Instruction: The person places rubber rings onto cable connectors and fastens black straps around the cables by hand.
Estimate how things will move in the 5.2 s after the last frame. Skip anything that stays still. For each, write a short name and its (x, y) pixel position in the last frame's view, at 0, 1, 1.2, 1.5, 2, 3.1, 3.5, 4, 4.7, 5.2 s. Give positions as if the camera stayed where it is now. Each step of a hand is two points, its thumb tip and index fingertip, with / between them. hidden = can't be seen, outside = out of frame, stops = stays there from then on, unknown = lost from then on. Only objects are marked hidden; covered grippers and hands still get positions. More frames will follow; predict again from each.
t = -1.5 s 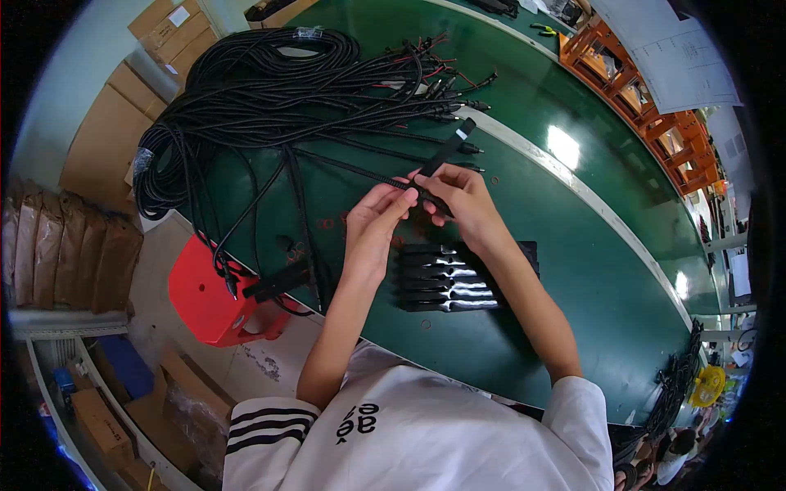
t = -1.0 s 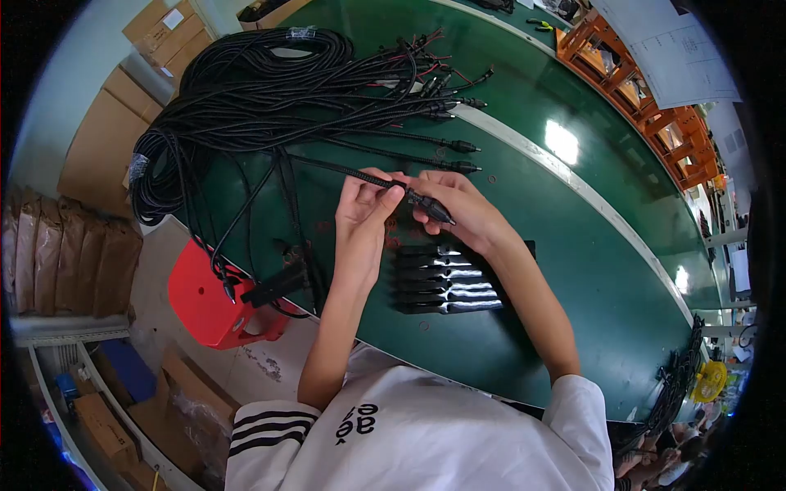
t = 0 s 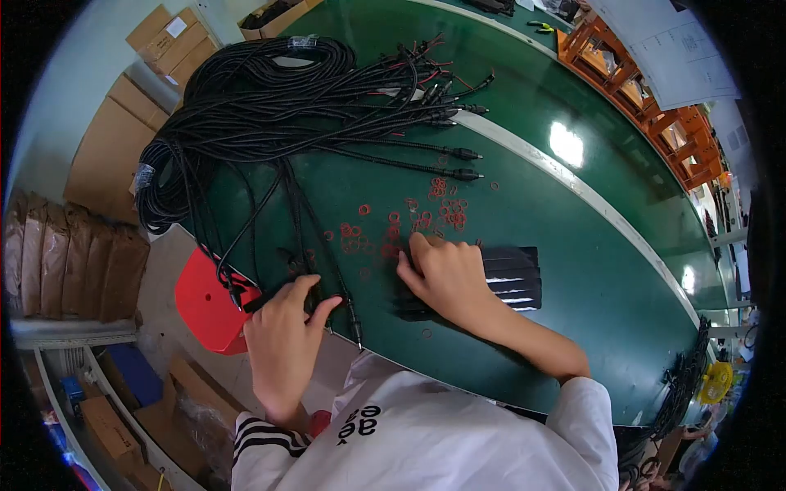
black cable with plug: (463, 174) (463, 174) (463, 174) (463, 174) (463, 174) (463, 174) (463, 174) (463, 174) (403, 71) (448, 192)
black hook-and-loop strap: (334, 294) (322, 315) stops
black hook-and-loop strap: hidden hidden hidden hidden hidden (656, 276) (574, 282) (548, 250) (542, 137) (386, 226)
left hand: (336, 304)/(314, 283) (449, 422)/(297, 64) unknown
right hand: (403, 257)/(423, 259) (404, 255)/(422, 259) (402, 258)/(420, 259) (400, 260)/(416, 256) (401, 264)/(417, 259) (718, 276)/(703, 283) (607, 258)/(597, 272) (570, 221)/(560, 219) (572, 115)/(552, 117) (418, 160)/(403, 171)

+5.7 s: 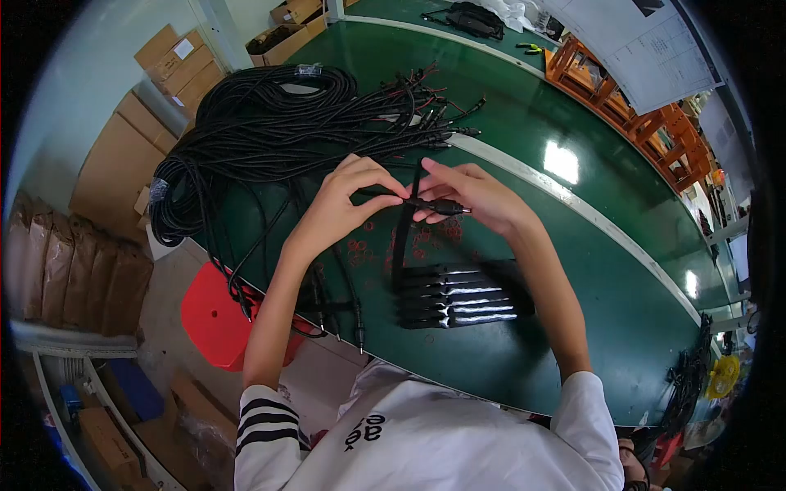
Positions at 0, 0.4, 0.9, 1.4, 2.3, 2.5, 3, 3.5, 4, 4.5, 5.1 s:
black cable with plug: (447, 207) (450, 217) (452, 216) (447, 222) (442, 224) (440, 227) (429, 233) (427, 237) (431, 230) (433, 228) (441, 229)
black hook-and-loop strap: (403, 233) (403, 242) (402, 249) (396, 263) (387, 267) (386, 268) (376, 280) (375, 289) (389, 275) stops
left hand: (396, 203)/(398, 191) (402, 205)/(407, 195) (403, 206)/(394, 196) (408, 222)/(405, 229) (402, 232)/(400, 226) (402, 235)/(400, 229) (395, 241)/(397, 235) (392, 251)/(394, 246) (394, 243)/(398, 230) (397, 238)/(401, 235) (400, 236)/(406, 231)
right hand: (424, 166)/(413, 194) (429, 176)/(419, 201) (419, 196)/(417, 207) (417, 204)/(409, 210) (414, 212)/(406, 212) (414, 217)/(408, 219) (410, 226)/(402, 225) (405, 231)/(397, 233) (408, 226)/(397, 221) (409, 224)/(398, 224) (423, 240)/(406, 215)

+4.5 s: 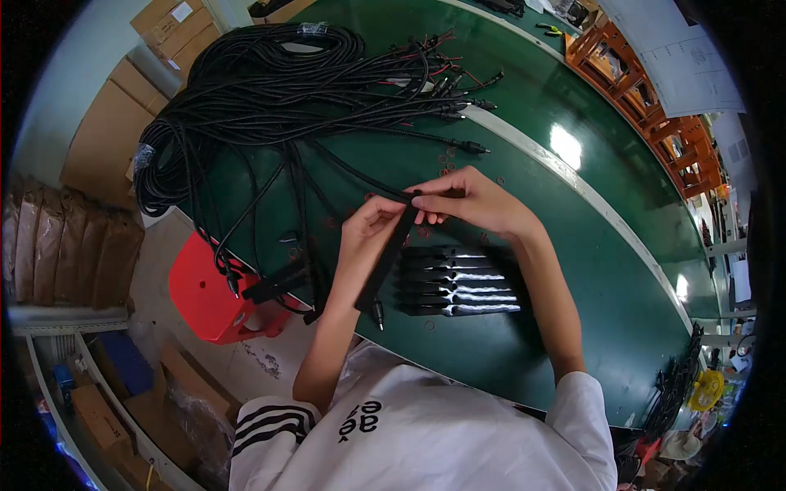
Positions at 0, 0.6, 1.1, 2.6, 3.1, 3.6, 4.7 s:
black hook-and-loop strap: (387, 257) (390, 252) (435, 145) (394, 181) (450, 137) (457, 127) (427, 176)
left hand: (403, 214)/(407, 210) (406, 212)/(412, 207) (414, 218)/(414, 214) (408, 203)/(413, 196) (408, 187)/(411, 197) (410, 187)/(418, 187) (401, 197)/(409, 178)
right hand: (418, 200)/(405, 198) (434, 219)/(416, 190) (426, 178)/(430, 190) (423, 185)/(421, 171) (425, 174)/(414, 165) (428, 169)/(420, 155) (418, 180)/(419, 173)

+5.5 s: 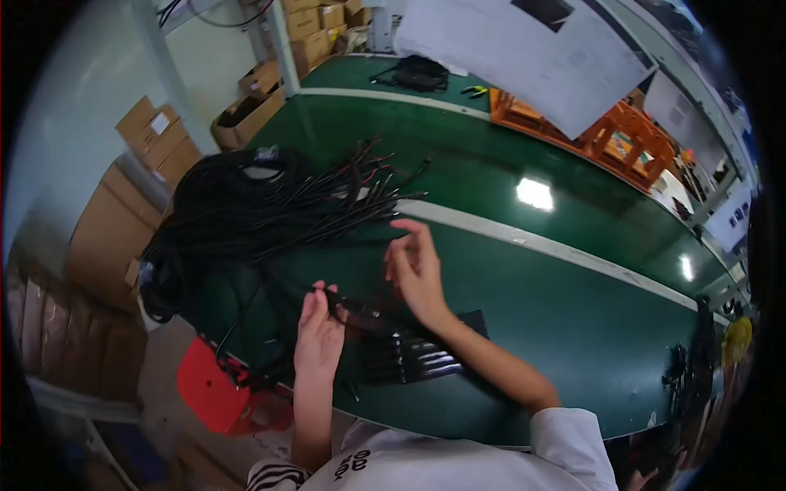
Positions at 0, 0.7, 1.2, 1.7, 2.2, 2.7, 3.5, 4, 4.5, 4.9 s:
black cable with plug: (365, 317) (337, 349) (343, 275) (344, 278) (333, 359) (357, 373) hidden hidden hidden hidden
black hook-and-loop strap: (332, 307) (305, 350) (332, 318) (334, 323) (318, 373) (289, 393) stops
black hook-and-loop strap: hidden hidden hidden hidden hidden hidden (449, 326) (531, 298) (431, 317) (481, 267)
left hand: (315, 296)/(317, 284) (301, 332)/(306, 320) (307, 294)/(314, 282) (306, 297)/(312, 284) (293, 338)/(305, 330) (283, 380)/(265, 365) (376, 380)/(371, 367) (431, 358)/(409, 318) (430, 334)/(440, 341) (375, 247)/(377, 237)
right hand: (393, 244)/(395, 223) (359, 352)/(381, 339) (379, 354)/(380, 342) (354, 344)/(358, 356) (351, 383)/(361, 373) (360, 351)/(377, 349) (476, 304)/(479, 317) (557, 275)/(549, 291) (451, 297)/(440, 299) (509, 219)/(494, 220)

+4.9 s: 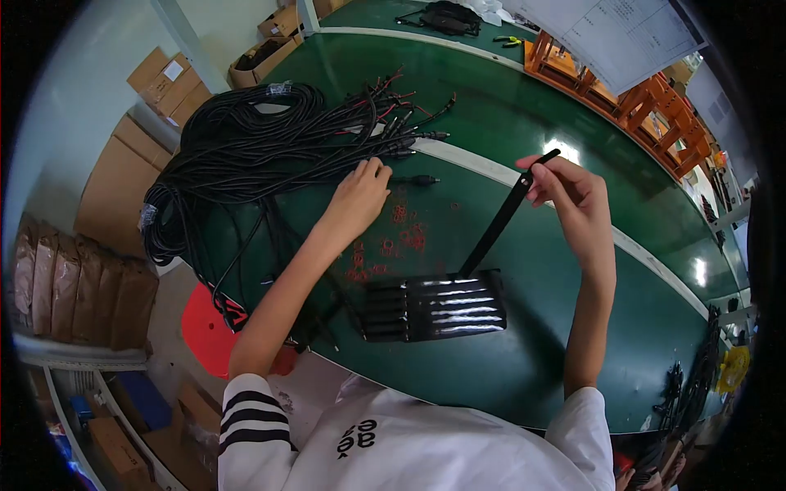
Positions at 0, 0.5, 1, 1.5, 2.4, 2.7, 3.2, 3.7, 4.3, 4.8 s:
black cable with plug: (421, 180) (395, 159) (405, 217) (406, 224) (397, 237) (396, 233) (396, 237) (402, 243) stops
black hook-and-loop strap: (502, 217) (412, 210) (356, 251) (357, 262) (349, 285) (352, 285) (355, 287) (363, 288) (391, 234) (399, 220)
left hand: (387, 186)/(390, 175) (350, 172)/(356, 160) (351, 212)/(363, 200) (356, 212)/(355, 203) (361, 243)/(360, 250) (355, 244)/(367, 247) (359, 252)/(363, 243) (364, 249)/(370, 243) (369, 247)/(377, 245) (373, 243)/(382, 257)
right hand: (539, 166)/(521, 165) (449, 154)/(436, 164) (375, 190)/(369, 207) (371, 200)/(371, 214) (368, 227)/(369, 238) (367, 231)/(367, 233) (367, 234)/(363, 232) (377, 244)/(365, 224) (369, 223)/(363, 222) (392, 226)/(373, 213)

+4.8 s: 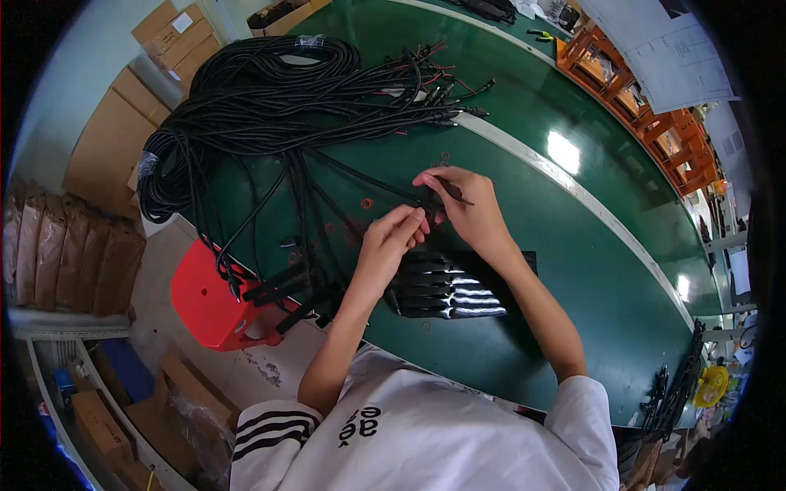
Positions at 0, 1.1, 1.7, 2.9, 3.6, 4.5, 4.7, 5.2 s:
black cable with plug: (447, 214) (448, 203) (447, 207) (442, 207) (411, 231) (393, 293) hidden hidden
black hook-and-loop strap: (450, 190) (430, 209) (466, 178) (461, 151) (378, 213) hidden hidden hidden
left hand: (421, 211)/(427, 227) (413, 208)/(420, 197) (414, 190)/(425, 189) (412, 197)/(417, 193) (358, 199)/(375, 193) (377, 290)/(381, 276) (406, 301)/(412, 283) (420, 280)/(416, 267)
right hand: (439, 196)/(422, 179) (439, 193)/(417, 172) (430, 180)/(422, 163) (429, 177)/(420, 178) (443, 193)/(455, 148) (411, 263)/(429, 265) (423, 264)/(434, 266) (433, 263)/(436, 264)

